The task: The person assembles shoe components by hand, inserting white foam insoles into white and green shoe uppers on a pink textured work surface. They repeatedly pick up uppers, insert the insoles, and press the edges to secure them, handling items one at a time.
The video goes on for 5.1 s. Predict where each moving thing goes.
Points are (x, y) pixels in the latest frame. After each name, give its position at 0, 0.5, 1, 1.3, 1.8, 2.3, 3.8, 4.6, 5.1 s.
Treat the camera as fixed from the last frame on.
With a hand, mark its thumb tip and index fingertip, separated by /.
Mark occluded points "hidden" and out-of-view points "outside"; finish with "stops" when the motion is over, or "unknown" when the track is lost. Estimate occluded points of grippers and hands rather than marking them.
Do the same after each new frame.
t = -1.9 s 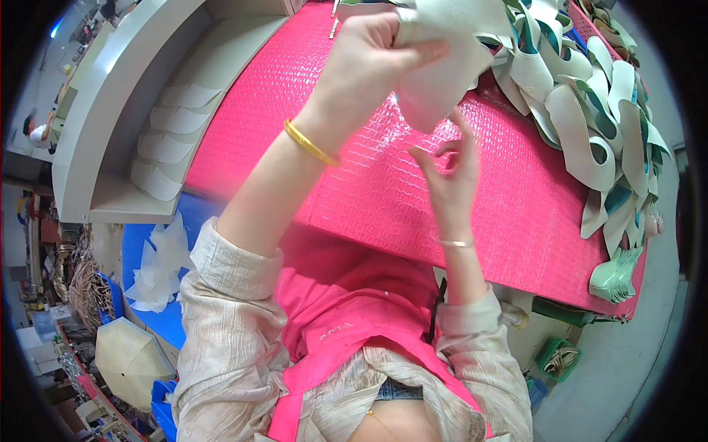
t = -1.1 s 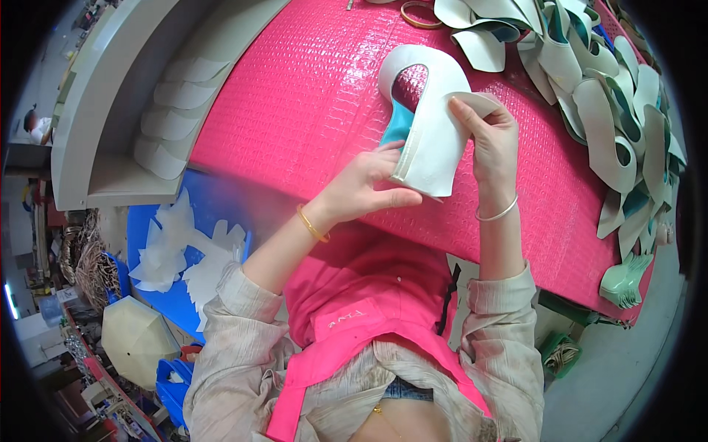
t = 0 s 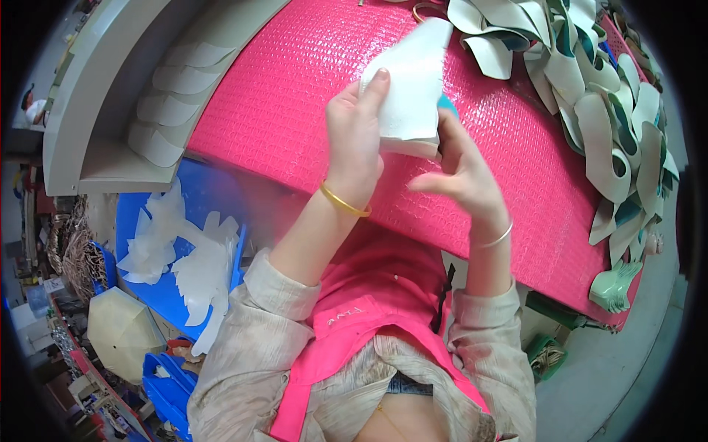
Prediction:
white and mint green shoe upper with blue lining: (412, 91) (422, 88) (442, 98) (448, 105) (400, 77) (416, 75) (440, 108) (419, 172) (426, 173)
left hand: (381, 67)/(396, 72) (391, 63)/(411, 76) (454, 185)/(452, 174) (448, 187)/(452, 163) (384, 108)/(351, 81) (347, 54)/(336, 45) (413, 146)/(443, 136) (373, 255)/(372, 223) (410, 209)/(419, 198)
right hand: (416, 133)/(412, 113) (421, 132)/(408, 122) (489, 106)/(461, 116) (500, 115)/(464, 99) (395, 101)/(399, 87) (479, 83)/(526, 83) (483, 70)/(473, 81) (489, 208)/(486, 181) (473, 213)/(468, 206)

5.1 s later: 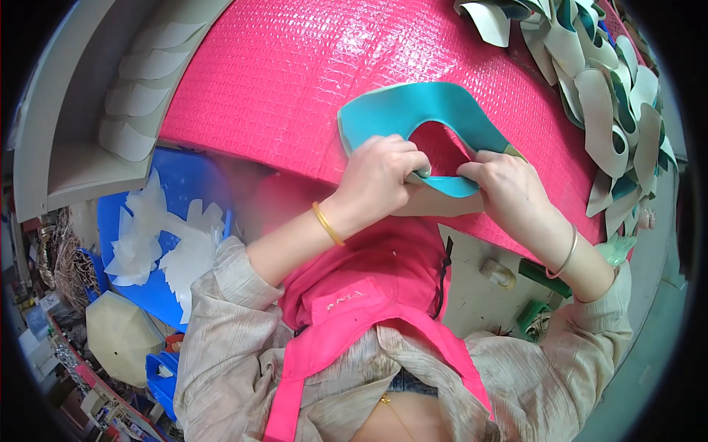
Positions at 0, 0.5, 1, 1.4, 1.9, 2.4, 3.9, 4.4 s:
white and mint green shoe upper with blue lining: (426, 144) (446, 68) (396, 94) (393, 92) (397, 101) (398, 100) (508, 106) (530, 99)
left hand: (410, 184)/(420, 171) (436, 119)/(434, 113) (414, 131)/(401, 127) (417, 125)/(400, 116) (416, 162)/(421, 135) (448, 166)/(456, 139) (477, 152)/(484, 137) (475, 151)/(470, 148)
right hand: (478, 186)/(472, 179) (488, 116)/(476, 97) (448, 130)/(451, 119) (439, 129)/(451, 114) (437, 124)/(444, 114) (459, 128)/(457, 111) (487, 112)/(488, 88) (529, 137)/(522, 118)

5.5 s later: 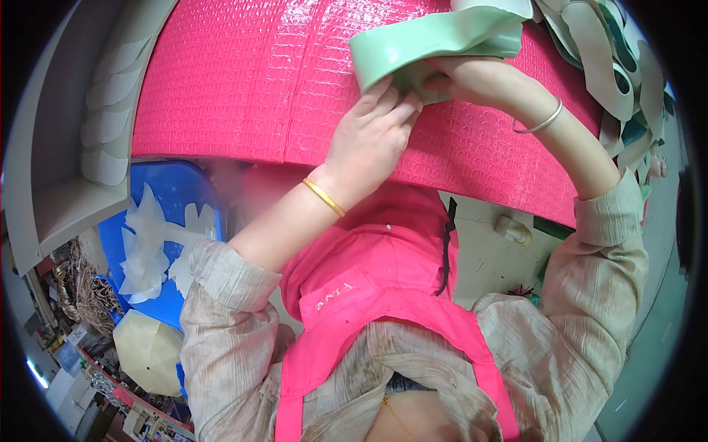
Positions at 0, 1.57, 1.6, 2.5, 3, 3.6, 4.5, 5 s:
white and mint green shoe upper with blue lining: (431, 46) (446, 50) (446, 50) (451, 48) (456, 50) (446, 51) (460, 49) (462, 51)
left hand: (403, 126)/(421, 103) (451, 125)/(455, 93) (453, 123)/(456, 92) (447, 127)/(451, 95) (447, 127)/(448, 97) (458, 128)/(460, 97) (470, 113)/(471, 88) (481, 119)/(466, 89)
right hand: (426, 81)/(418, 65) (445, 67)/(439, 55) (445, 67)/(439, 55) (472, 76)/(456, 52) (466, 89)/(454, 63) (458, 70)/(451, 51) (471, 64)/(468, 50) (468, 61)/(455, 47)

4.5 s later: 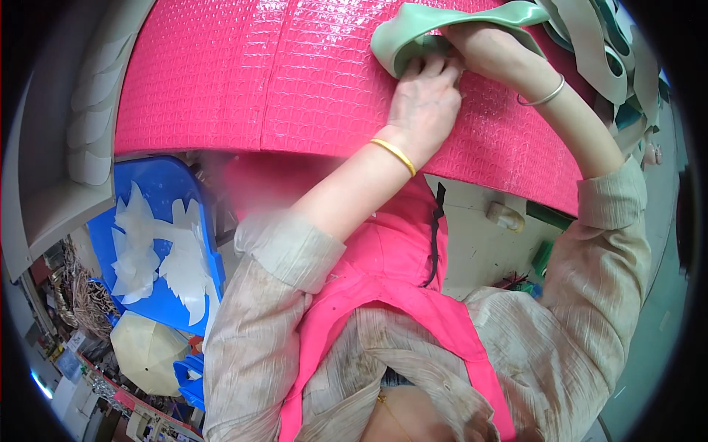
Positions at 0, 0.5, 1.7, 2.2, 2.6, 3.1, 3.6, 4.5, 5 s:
white and mint green shoe upper with blue lining: (442, 31) (445, 32) (453, 33) (444, 55) (443, 52) (479, 78) (488, 83) (459, 66) (507, 88)
left hand: (454, 96)/(455, 69) (466, 102)/(450, 72) (419, 146)/(428, 121) (428, 138)/(433, 100) (425, 148)/(428, 136) (434, 165)/(434, 142) (438, 169)/(437, 142) (453, 150)/(459, 120) (458, 166)/(448, 156)
right hand: (455, 47)/(452, 33) (451, 43)/(437, 29) (488, 124)/(478, 107) (493, 139)/(485, 121) (456, 117)/(457, 112) (462, 112)/(462, 109) (460, 121)/(453, 115) (494, 140)/(484, 119) (504, 154)/(491, 123)

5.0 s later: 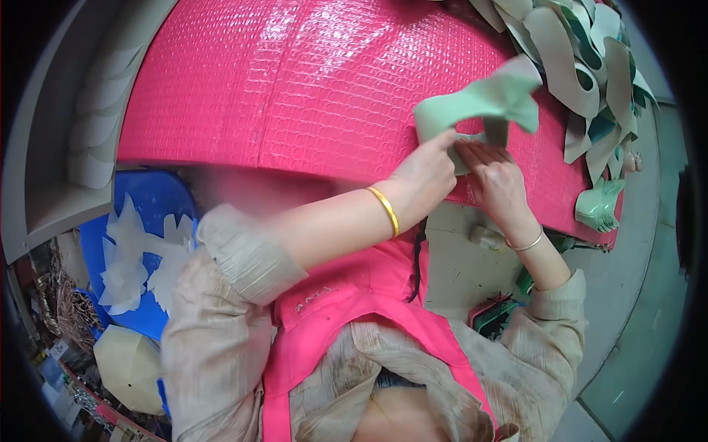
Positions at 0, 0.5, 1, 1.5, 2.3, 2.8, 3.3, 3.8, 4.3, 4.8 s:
white and mint green shoe upper with blue lining: (478, 110) (345, 104) (362, 119) (374, 132) (368, 176) (392, 138) (390, 143) (396, 147) (396, 156) (390, 159)
left hand: (433, 184)/(424, 175) (345, 201)/(334, 160) (341, 55)/(318, 60) (329, 86)/(322, 100) (293, 185)/(292, 178) (345, 94)/(332, 66) (363, 194)/(357, 200) (369, 186)/(365, 153) (368, 187)/(363, 155) (359, 202)/(360, 177)
right hand: (477, 172)/(464, 143) (371, 97)/(371, 62) (398, 118)/(387, 110) (442, 130)/(440, 117) (435, 157)/(427, 147) (418, 105)/(417, 92) (413, 84)/(413, 70) (386, 130)/(376, 112) (366, 129)/(355, 114) (364, 123)/(353, 110)

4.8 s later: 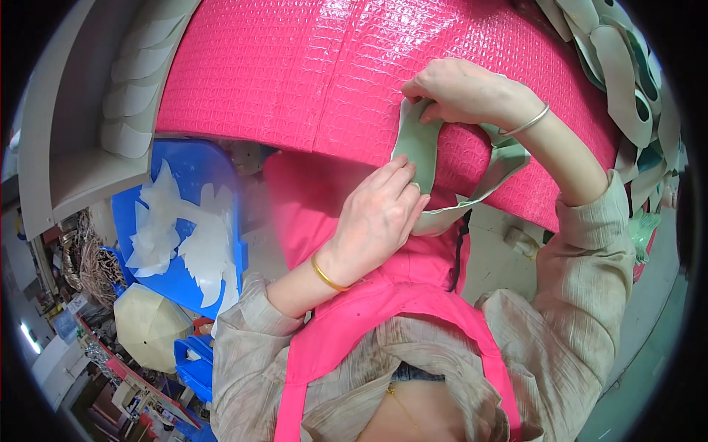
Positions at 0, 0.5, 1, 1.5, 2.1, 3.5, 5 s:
white and mint green shoe upper with blue lining: (454, 160) (459, 160) (460, 154) (459, 155) (460, 154) (476, 148) (486, 178)
left hand: (416, 201)/(421, 176) (429, 183)/(427, 153) (431, 171)/(430, 141) (436, 159)/(440, 127) (438, 144)/(444, 117) (462, 147)/(472, 115) (509, 127)/(512, 109)
right hand: (430, 118)/(419, 101) (436, 116)/(429, 100) (430, 105)/(426, 95) (434, 97)/(440, 79) (443, 96)/(450, 82) (495, 109)/(492, 104) (522, 154)/(519, 140)

